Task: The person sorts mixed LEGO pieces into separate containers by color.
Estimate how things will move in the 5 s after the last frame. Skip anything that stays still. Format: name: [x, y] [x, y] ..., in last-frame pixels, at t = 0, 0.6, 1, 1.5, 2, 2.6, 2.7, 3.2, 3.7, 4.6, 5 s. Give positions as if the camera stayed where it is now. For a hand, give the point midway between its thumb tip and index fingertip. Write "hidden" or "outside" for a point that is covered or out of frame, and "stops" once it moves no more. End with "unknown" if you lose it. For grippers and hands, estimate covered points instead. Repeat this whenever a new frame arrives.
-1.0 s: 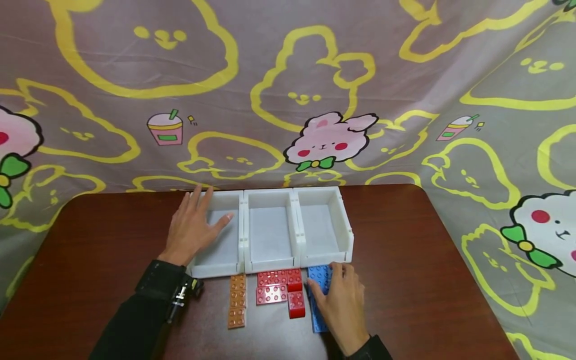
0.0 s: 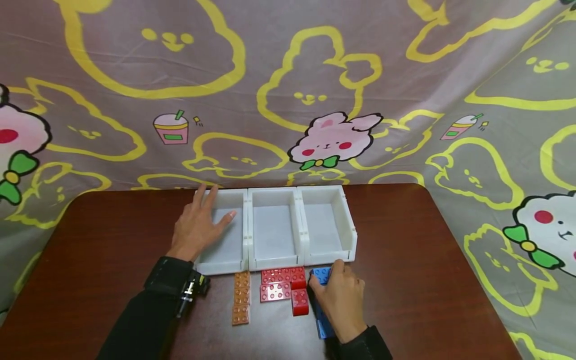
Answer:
blue 2x4 brick: [319, 309] [319, 309] [319, 309] [319, 309] [319, 309] hidden hidden hidden hidden [329, 312] [335, 304]
right hand: [318, 275] [322, 267] [323, 267] [314, 272] [312, 273] [319, 282] [321, 280] [320, 291] [313, 298] [319, 306] [320, 301]

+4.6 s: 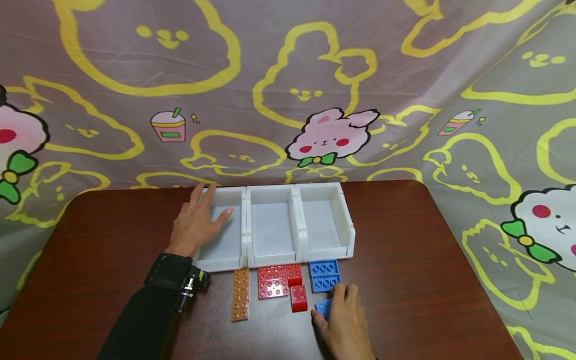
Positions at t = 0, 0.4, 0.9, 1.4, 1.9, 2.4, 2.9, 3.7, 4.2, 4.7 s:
blue 2x4 brick: hidden hidden hidden hidden [329, 328] [337, 323] [329, 322] [322, 320] [327, 319] [339, 318]
right hand: [319, 302] [319, 298] [315, 312] [316, 312] [321, 318] [322, 322] [318, 330] [317, 296] [313, 291] [324, 290]

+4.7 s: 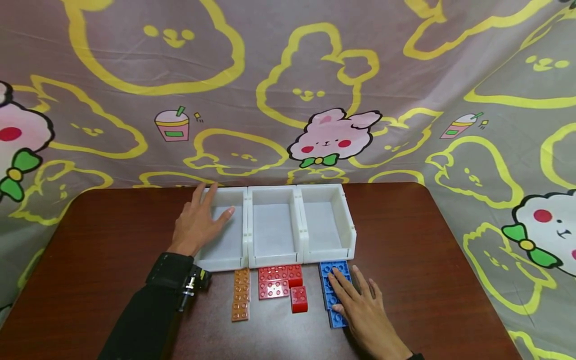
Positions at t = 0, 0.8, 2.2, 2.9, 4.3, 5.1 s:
red 2x4 brick: [274, 273] [274, 273] [272, 276] [272, 291] [274, 284] [275, 277]
red 2x4 brick: [274, 289] [274, 289] [268, 293] [272, 308] [274, 314] [274, 314]
right hand: [324, 291] [286, 288] [264, 292] [274, 292] [262, 283] [279, 282]

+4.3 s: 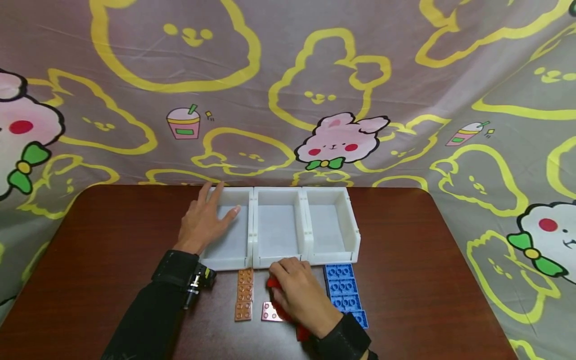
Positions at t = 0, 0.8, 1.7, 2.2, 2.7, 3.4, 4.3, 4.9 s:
red 2x4 brick: [276, 312] [276, 312] [272, 309] [263, 290] [275, 290] [284, 290] stops
red curved brick: [305, 277] [305, 277] [305, 277] hidden hidden hidden hidden [310, 290]
right hand: [266, 281] [282, 280] [252, 312] [259, 296] [277, 296] [284, 293] [281, 293] [299, 287]

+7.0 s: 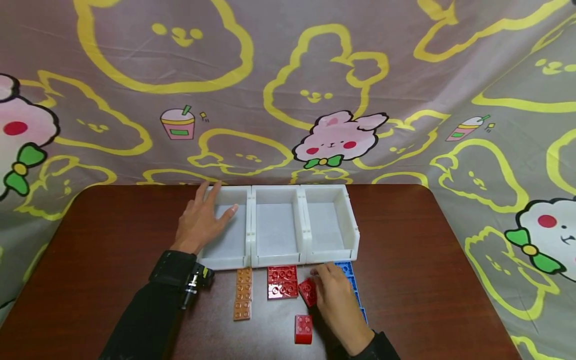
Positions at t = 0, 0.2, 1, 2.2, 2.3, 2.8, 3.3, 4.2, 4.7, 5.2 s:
red curved brick: [308, 292] [307, 291] [304, 274] stops
red curved brick: [303, 329] [303, 329] [303, 329] [301, 335] [301, 335] hidden hidden [308, 305] stops
right hand: [308, 277] [306, 297] [297, 282] [291, 337] [290, 335] [298, 317] [294, 312] [300, 316] [299, 309] [303, 287]

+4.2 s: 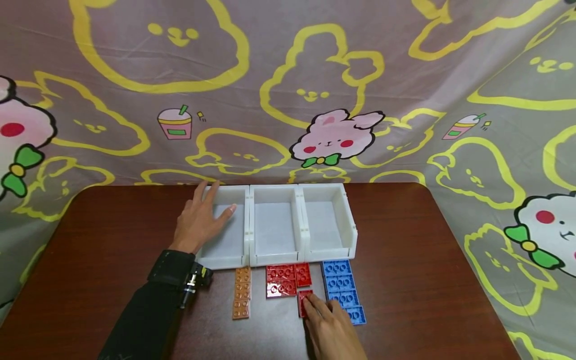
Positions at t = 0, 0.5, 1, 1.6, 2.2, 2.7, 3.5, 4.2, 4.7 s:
orange square brick: [243, 275] [243, 275] [243, 275] [243, 275] [243, 275] [243, 275] [240, 287] [238, 288] [240, 282]
right hand: [298, 314] [297, 306] [300, 284] [330, 206] [325, 202] stops

